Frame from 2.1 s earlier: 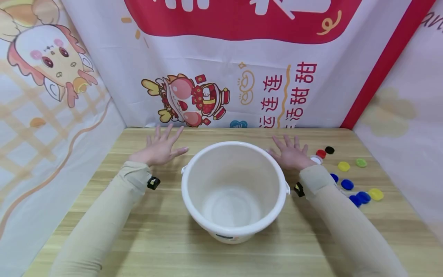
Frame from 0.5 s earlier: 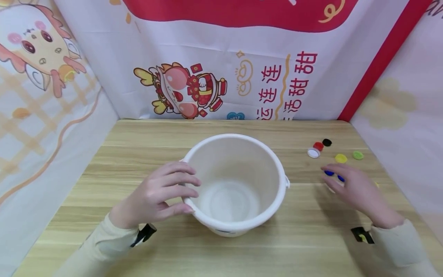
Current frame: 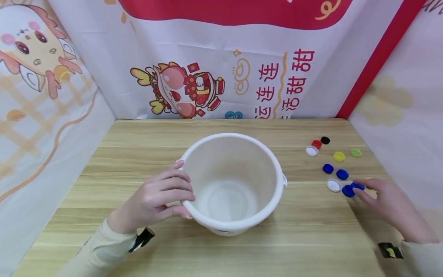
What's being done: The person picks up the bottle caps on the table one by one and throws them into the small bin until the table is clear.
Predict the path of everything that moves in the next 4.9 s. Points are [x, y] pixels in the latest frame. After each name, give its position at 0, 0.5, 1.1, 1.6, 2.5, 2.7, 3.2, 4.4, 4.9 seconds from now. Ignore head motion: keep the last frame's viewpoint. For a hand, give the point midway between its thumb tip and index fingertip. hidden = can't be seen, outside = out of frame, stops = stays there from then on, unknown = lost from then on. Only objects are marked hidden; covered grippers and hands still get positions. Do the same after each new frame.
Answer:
white bottle cap: [334, 185] [334, 185] [334, 185] [334, 184] [327, 182] [327, 181] [325, 171] [242, 149] [223, 165]
right hand: [348, 186] [343, 186] [329, 185] [327, 186] [321, 183] [320, 181] [320, 172] [232, 151] [217, 161]

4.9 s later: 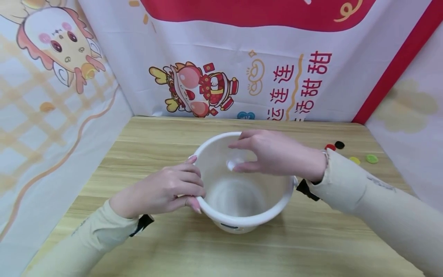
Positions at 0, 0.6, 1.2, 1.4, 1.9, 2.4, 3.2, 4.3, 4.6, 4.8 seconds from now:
white bottle cap: [235, 164] [231, 197] stops
blue bottle cap: [361, 197] [361, 197] [361, 197] [361, 197] [361, 197] [362, 196] [358, 197] [346, 162] [324, 149] [311, 142]
right hand: [229, 159] [278, 145] [334, 164] [346, 173] [362, 194] [358, 195] [356, 198] [342, 164] [321, 151] [306, 145]

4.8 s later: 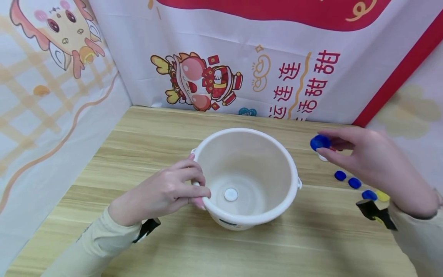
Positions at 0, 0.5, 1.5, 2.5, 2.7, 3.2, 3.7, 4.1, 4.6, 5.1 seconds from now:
blue bottle cap: [320, 143] [288, 134] [263, 141] [245, 202] stops
right hand: [314, 146] [280, 137] [255, 145] [305, 139] [325, 146] [354, 173] [366, 193] [370, 197] [365, 197] [366, 192]

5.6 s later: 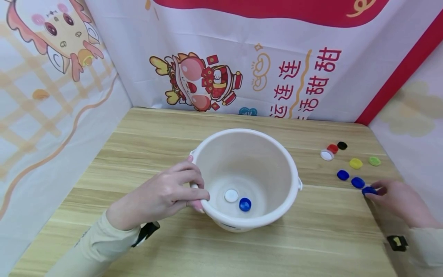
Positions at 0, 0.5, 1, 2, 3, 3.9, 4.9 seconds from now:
blue bottle cap: [370, 192] [377, 180] [355, 160] [288, 137] [253, 195] stops
right hand: [367, 192] [371, 181] [348, 160] [282, 142] [271, 152] [313, 149] [352, 162]

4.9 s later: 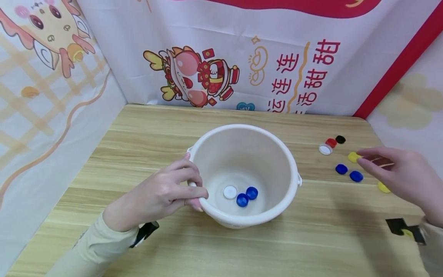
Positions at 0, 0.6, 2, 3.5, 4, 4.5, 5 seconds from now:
yellow bottle cap: [384, 187] [384, 187] hidden [370, 169] [352, 160] [331, 151] [311, 149]
right hand: [352, 157] [379, 170] unknown

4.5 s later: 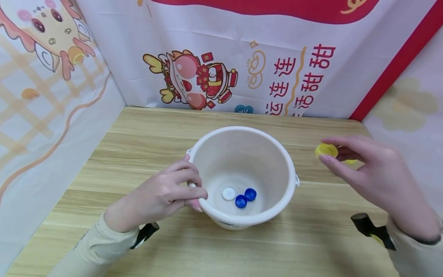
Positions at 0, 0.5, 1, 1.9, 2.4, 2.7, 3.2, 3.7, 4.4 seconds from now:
yellow bottle cap: [327, 152] [308, 150] [297, 153] [280, 148] [264, 168] [240, 177] stops
right hand: [319, 154] [297, 151] [288, 156] [271, 151] [267, 147] [279, 143] [328, 146] [348, 170] [345, 179]

